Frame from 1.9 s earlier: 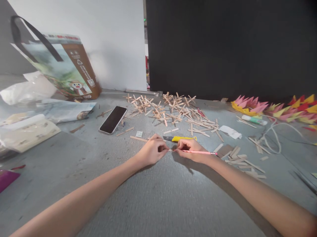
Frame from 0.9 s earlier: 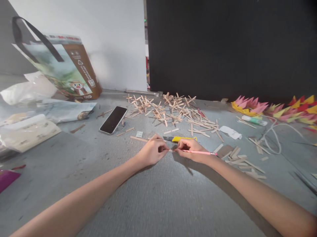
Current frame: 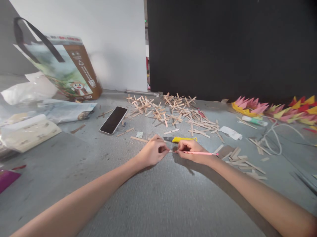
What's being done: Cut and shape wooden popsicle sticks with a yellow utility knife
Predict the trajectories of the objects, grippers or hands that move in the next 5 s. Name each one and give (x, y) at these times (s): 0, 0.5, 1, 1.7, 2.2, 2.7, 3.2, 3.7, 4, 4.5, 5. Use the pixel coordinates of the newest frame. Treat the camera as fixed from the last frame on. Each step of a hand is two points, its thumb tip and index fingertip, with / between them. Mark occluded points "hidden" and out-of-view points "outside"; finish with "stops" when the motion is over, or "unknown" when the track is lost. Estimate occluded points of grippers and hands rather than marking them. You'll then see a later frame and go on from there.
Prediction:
pink pencil: (197, 153) (197, 153) (196, 153) (196, 153) (200, 148) (191, 154) (194, 165) (192, 168) stops
yellow utility knife: (181, 140) (181, 140) (181, 140) (181, 140) (181, 140) (181, 140) (181, 140) (181, 137) (191, 130) (202, 147) (193, 155)
wooden popsicle stick: (172, 151) (172, 151) (172, 151) (172, 152) (176, 154) (171, 159) (172, 155) (172, 155) (172, 154) (176, 156) (174, 157)
left hand: (168, 151)/(168, 153) (168, 151)/(169, 154) (169, 151)/(169, 154) (168, 151)/(169, 154) (168, 150)/(170, 152) (171, 153)/(171, 148) (177, 166)/(174, 150) (176, 164)/(176, 150) (174, 162)/(177, 151) (171, 154)/(171, 156) (165, 146)/(171, 149)
right hand: (176, 153)/(183, 153) (176, 153)/(183, 153) (176, 153)/(183, 153) (176, 152)/(183, 153) (180, 145)/(186, 147) (180, 144)/(176, 141) (187, 145)/(186, 153) (182, 140)/(179, 134) (190, 131)/(186, 129) (200, 147)/(193, 141) (193, 152)/(186, 150)

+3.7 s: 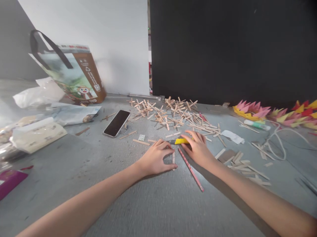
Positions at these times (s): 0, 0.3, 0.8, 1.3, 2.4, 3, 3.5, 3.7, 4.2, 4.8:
yellow utility knife: (182, 141) (193, 134) (202, 151) (194, 158) (193, 158) (193, 159) stops
left hand: (178, 168)/(177, 154) (175, 165)/(179, 155) (172, 157)/(173, 159) (167, 149)/(173, 152) (172, 156)/(172, 157) stops
right hand: (184, 144)/(181, 137) (192, 134)/(188, 133) (202, 150)/(195, 145) (195, 156)/(187, 153) (196, 159)/(183, 159) stops

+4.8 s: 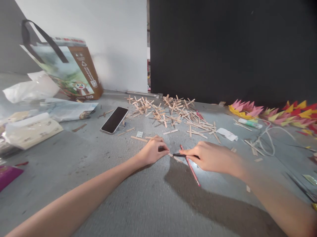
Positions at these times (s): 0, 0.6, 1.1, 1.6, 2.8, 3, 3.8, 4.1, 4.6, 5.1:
yellow utility knife: (188, 155) (185, 156) (183, 156) (183, 160) (183, 162) (183, 163) (177, 158) (180, 156) (182, 161) (181, 161)
wooden popsicle stick: (173, 157) (174, 158) (172, 158) (172, 158) (168, 145) (169, 146) (165, 145) (166, 143) (168, 145) (168, 145)
left hand: (170, 151)/(168, 153) (169, 152)/(168, 154) (162, 137)/(163, 142) (155, 135)/(158, 134) (168, 157)/(173, 144) (169, 157)/(173, 144) (168, 153)/(170, 141) (167, 154)/(172, 143) (169, 155)/(173, 144) (169, 156)/(173, 144)
right hand: (193, 154)/(180, 154) (191, 157)/(182, 158) (190, 157)/(190, 163) (189, 163)/(181, 161) (183, 165)/(177, 161) (183, 166)/(176, 161) (180, 161)/(173, 156) (181, 160)/(175, 156) (182, 165)/(176, 159) (182, 166)/(176, 158)

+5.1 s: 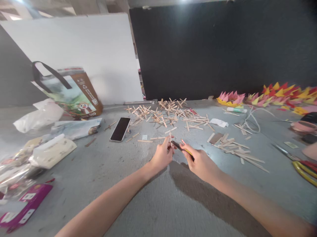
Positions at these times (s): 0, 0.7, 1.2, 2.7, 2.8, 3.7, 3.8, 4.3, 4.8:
yellow utility knife: (183, 149) (182, 149) (180, 151) (210, 143) (207, 144) (188, 148) stops
wooden popsicle stick: (170, 140) (170, 138) (168, 136) (173, 140) (176, 141) (178, 151) stops
left hand: (173, 148)/(175, 139) (173, 143)/(171, 143) (172, 145)/(168, 129) (175, 143)/(175, 146) (174, 145)/(174, 146) (173, 148)/(175, 150) stops
right hand: (185, 153)/(179, 149) (185, 152)/(179, 147) (183, 154)/(177, 147) (213, 148)/(206, 135) unknown

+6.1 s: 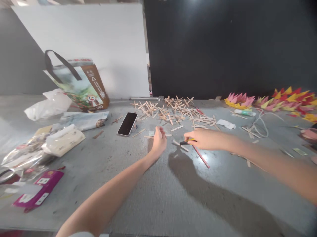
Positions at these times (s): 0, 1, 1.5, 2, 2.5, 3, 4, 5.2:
yellow utility knife: (189, 141) (195, 149) (191, 147) (191, 144) (191, 144) (190, 145) (192, 144) (193, 148)
wooden popsicle stick: (180, 145) (181, 139) (179, 138) stops
left hand: (163, 136)/(164, 130) (182, 146)/(183, 137) (181, 146)/(181, 137) (179, 146)/(181, 137) (179, 146)/(181, 137) (179, 146)/(180, 136) (180, 146)/(181, 137) (178, 143)/(181, 138)
right hand: (191, 141)/(190, 143) (197, 151)/(190, 148) (195, 150)/(187, 145) (193, 146)/(186, 145) (192, 147)/(186, 146) (192, 147)/(186, 146) (194, 143)/(188, 144) (193, 150)/(187, 145)

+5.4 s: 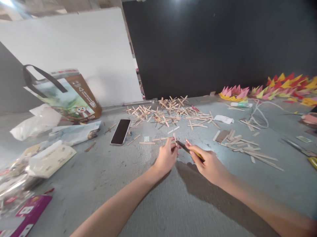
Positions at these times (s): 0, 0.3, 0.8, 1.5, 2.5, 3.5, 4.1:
yellow utility knife: (191, 151) (192, 150) (190, 151) (184, 147) (199, 141) (199, 142) (193, 148)
wooden popsicle stick: (175, 140) (176, 140) (175, 140) (171, 140) (169, 134) (179, 148) (178, 152)
left hand: (177, 147)/(178, 142) (177, 148)/(178, 143) (176, 147)/(177, 140) (174, 145)/(178, 137) (175, 141)/(169, 132) (181, 156)/(181, 144) (181, 158)/(183, 147)
right hand: (191, 154)/(185, 149) (192, 154)/(185, 150) (191, 155)/(185, 150) (191, 152)/(183, 144) (200, 145)/(194, 137) (201, 143)/(192, 137) (195, 148)/(187, 148)

